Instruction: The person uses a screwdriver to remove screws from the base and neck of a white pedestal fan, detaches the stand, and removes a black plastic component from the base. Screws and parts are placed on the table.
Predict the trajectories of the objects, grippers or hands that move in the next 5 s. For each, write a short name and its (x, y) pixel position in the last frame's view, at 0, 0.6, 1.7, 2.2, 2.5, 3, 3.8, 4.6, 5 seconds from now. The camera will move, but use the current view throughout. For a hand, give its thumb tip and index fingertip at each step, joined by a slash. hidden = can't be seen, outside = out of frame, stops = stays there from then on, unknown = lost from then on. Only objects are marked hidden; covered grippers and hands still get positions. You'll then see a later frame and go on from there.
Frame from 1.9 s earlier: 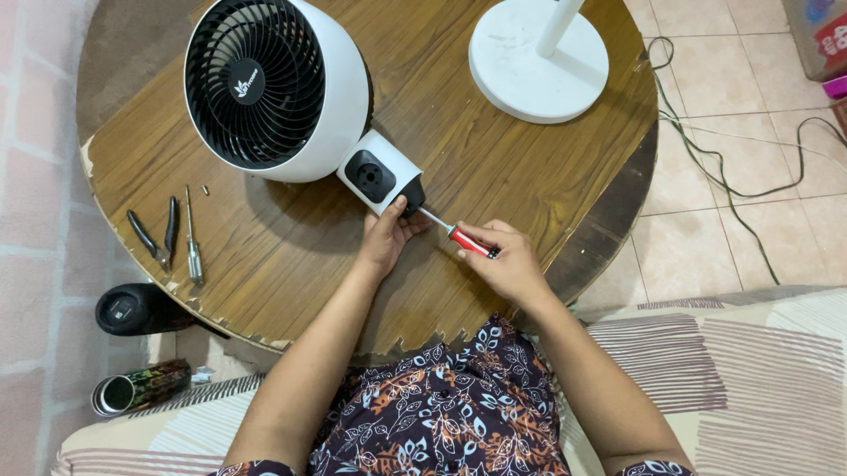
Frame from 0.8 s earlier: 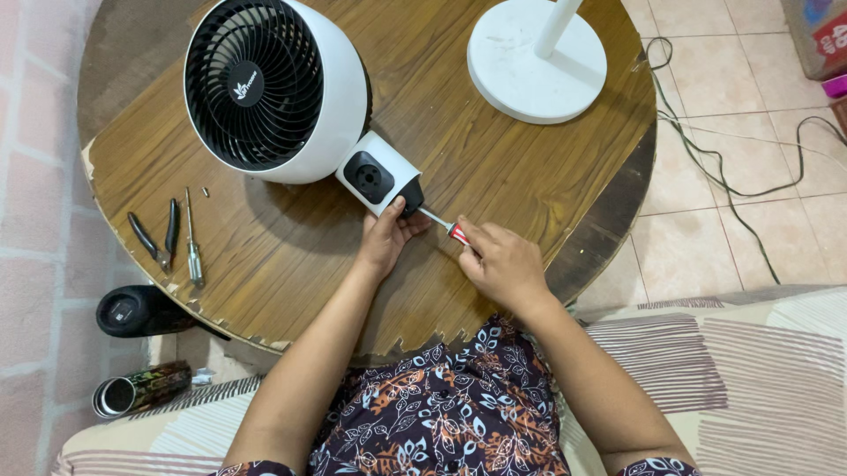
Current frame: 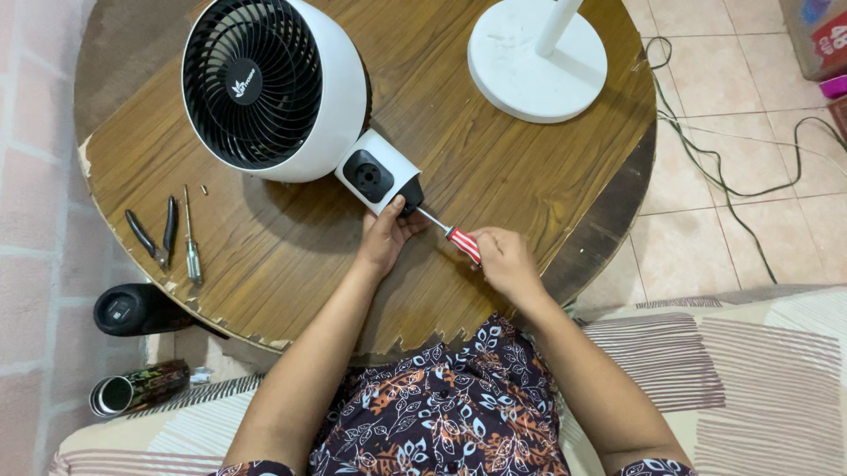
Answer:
right hand: (483, 233)/(466, 240) (460, 253)/(459, 228) (465, 255)/(459, 221) (468, 249)/(458, 228) (471, 256)/(462, 224) (469, 239)/(454, 231) (473, 241)/(455, 235) (464, 241)/(450, 239) (469, 250)/(457, 222)

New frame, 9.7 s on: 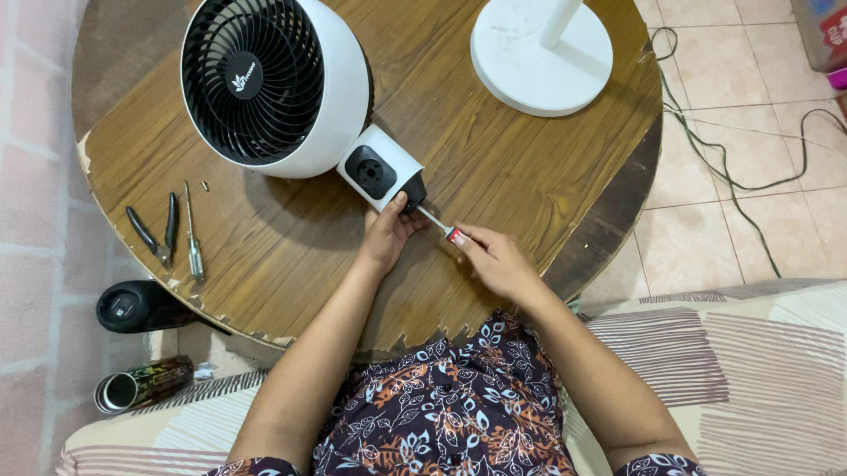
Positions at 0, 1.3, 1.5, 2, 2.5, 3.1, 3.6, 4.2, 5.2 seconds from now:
right hand: (458, 241)/(455, 227) (462, 257)/(455, 229) (458, 256)/(457, 225) (479, 257)/(475, 230) (463, 245)/(462, 217) (467, 246)/(460, 213) (482, 244)/(468, 213) (464, 250)/(457, 218) (474, 258)/(465, 226)

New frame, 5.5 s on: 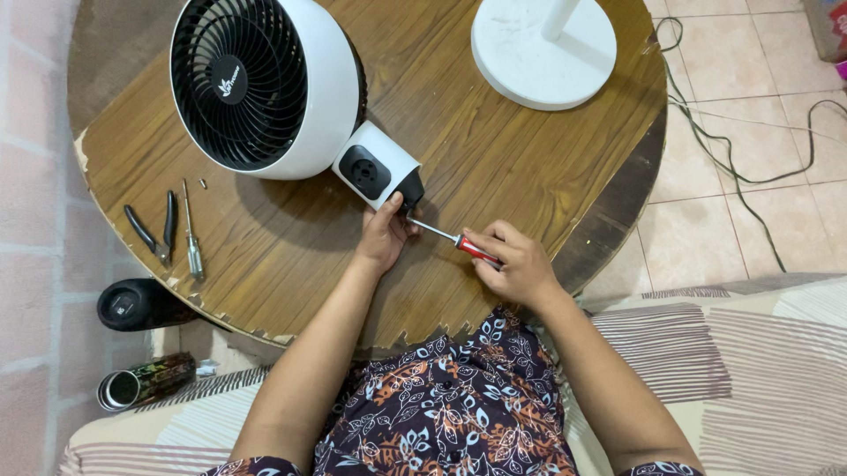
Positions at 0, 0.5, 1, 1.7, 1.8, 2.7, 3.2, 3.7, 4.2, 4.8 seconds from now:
white fan head with black grille: (282, 98) (281, 94) (285, 90) (305, 84) (317, 76) (346, 72) (330, 83) stops
red-handled screwdriver: (459, 242) (475, 230) (506, 185) (504, 160) (505, 160) stops
small round metal washer: hidden hidden hidden hidden hidden hidden hidden (346, 256) (366, 259) (364, 258)
left hand: (396, 195)/(401, 189) (395, 193)/(399, 198) (397, 188)/(399, 198) (430, 187)/(414, 183) (433, 186)/(411, 178) (426, 194)/(390, 184) (362, 205)/(367, 213) (333, 219)/(350, 210) (342, 224)/(357, 206) (346, 245)/(353, 229)
right hand: (479, 262)/(465, 233) (493, 250)/(484, 222) (508, 207)/(515, 184) (503, 180)/(515, 163) (503, 180)/(516, 164) (503, 186)/(519, 163) (461, 207)/(468, 191) (382, 250)/(378, 235) (376, 258)/(383, 245) (369, 262)/(374, 253)

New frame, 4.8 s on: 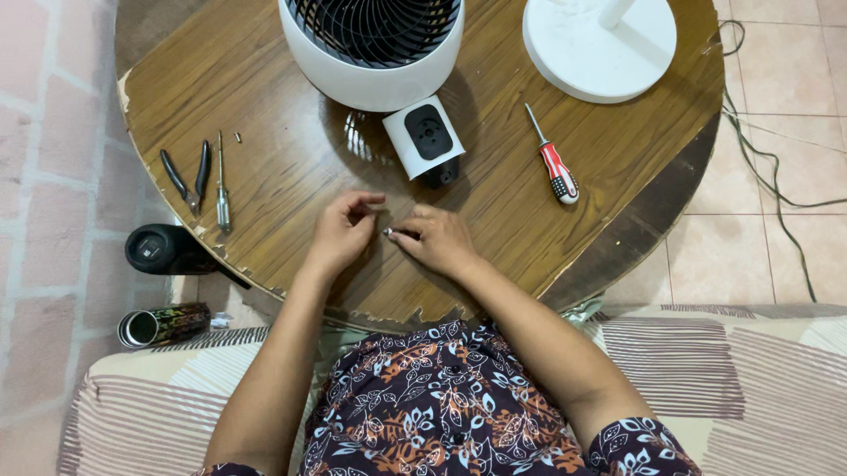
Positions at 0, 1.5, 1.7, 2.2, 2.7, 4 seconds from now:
small round metal washer: (388, 231) hidden hidden hidden (408, 213) (404, 220)
left hand: (370, 216)/(379, 201) (385, 199)/(384, 200) (390, 207)/(391, 206) (398, 216)/(400, 217) (401, 221)/(400, 213) (401, 226)/(394, 221)
right hand: (393, 236)/(398, 227) (412, 230)/(415, 225) (415, 225)/(419, 217) (419, 224)/(418, 208) (416, 208)/(416, 198) (414, 218)/(414, 211)

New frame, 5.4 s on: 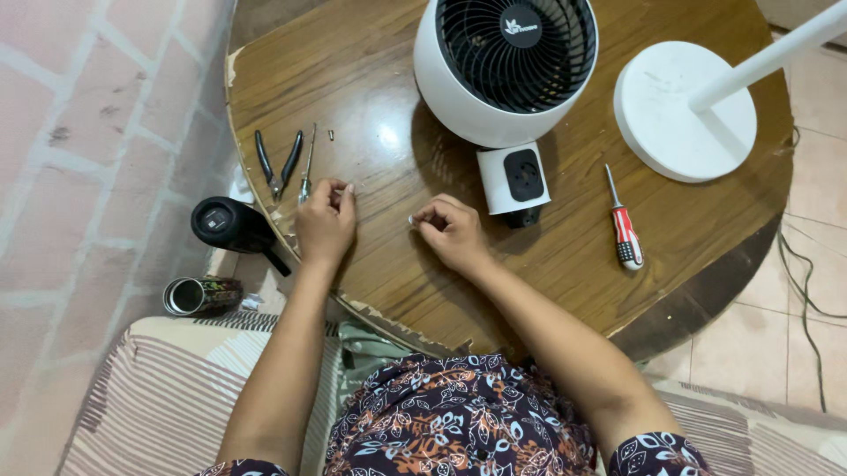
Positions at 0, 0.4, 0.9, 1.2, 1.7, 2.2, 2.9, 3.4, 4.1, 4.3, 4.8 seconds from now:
white fan head with black grille: (506, 79) (506, 79) (506, 79) (506, 79) (506, 79) (506, 79) (506, 79) (514, 98) (551, 99) (578, 105) (562, 104)
small round metal washer: (412, 221) (378, 170) (353, 126) (354, 123) (355, 141) stops
left hand: (349, 187)/(342, 190) (353, 182)/(348, 185) (354, 176)/(349, 179) (356, 177)/(351, 180) (360, 180)/(355, 183) (367, 195)/(361, 199) (431, 228)/(426, 229) (501, 244)/(484, 189) (498, 230)/(499, 186) (509, 233)/(514, 183) (513, 239)/(505, 188)
right hand: (420, 222)/(421, 218) (387, 172)/(384, 164) (356, 126)/(356, 119) (360, 129)/(360, 116) (388, 176)/(388, 171) (406, 224)/(408, 219) (500, 260)/(504, 257) (525, 242)/(561, 209) (535, 246)/(562, 210) stops

